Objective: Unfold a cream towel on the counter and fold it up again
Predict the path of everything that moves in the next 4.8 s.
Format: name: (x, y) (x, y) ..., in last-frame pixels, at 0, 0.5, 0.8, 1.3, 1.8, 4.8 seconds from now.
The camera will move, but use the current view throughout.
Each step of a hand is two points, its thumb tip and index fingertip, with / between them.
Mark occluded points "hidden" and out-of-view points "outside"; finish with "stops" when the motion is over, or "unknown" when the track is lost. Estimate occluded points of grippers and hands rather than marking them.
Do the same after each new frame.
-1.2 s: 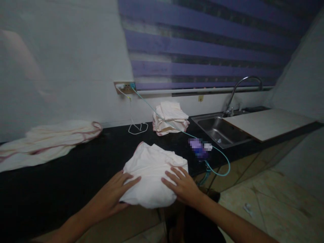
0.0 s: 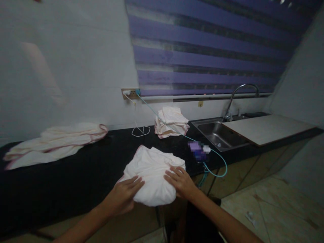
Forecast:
cream towel with pink trim: (153, 175) (153, 176) (154, 175) (140, 187) (155, 185) (169, 123)
left hand: (126, 200)/(145, 185) (133, 196)/(144, 184) (136, 195)/(146, 183) (137, 185)/(143, 179) (139, 163)/(144, 160) (168, 117)/(170, 115)
right hand: (171, 189)/(163, 179) (167, 186)/(163, 177) (167, 185)/(162, 178) (171, 175)/(166, 172) (171, 151)/(172, 158) (169, 118)/(167, 116)

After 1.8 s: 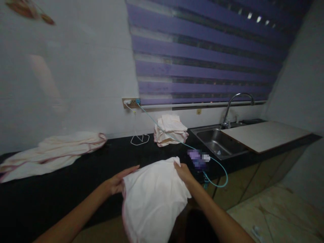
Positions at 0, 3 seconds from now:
cream towel with pink trim: (154, 197) (169, 130)
left hand: (138, 174)/(143, 170) (168, 125)/(169, 123)
right hand: (170, 160)/(171, 168) (168, 126)/(166, 123)

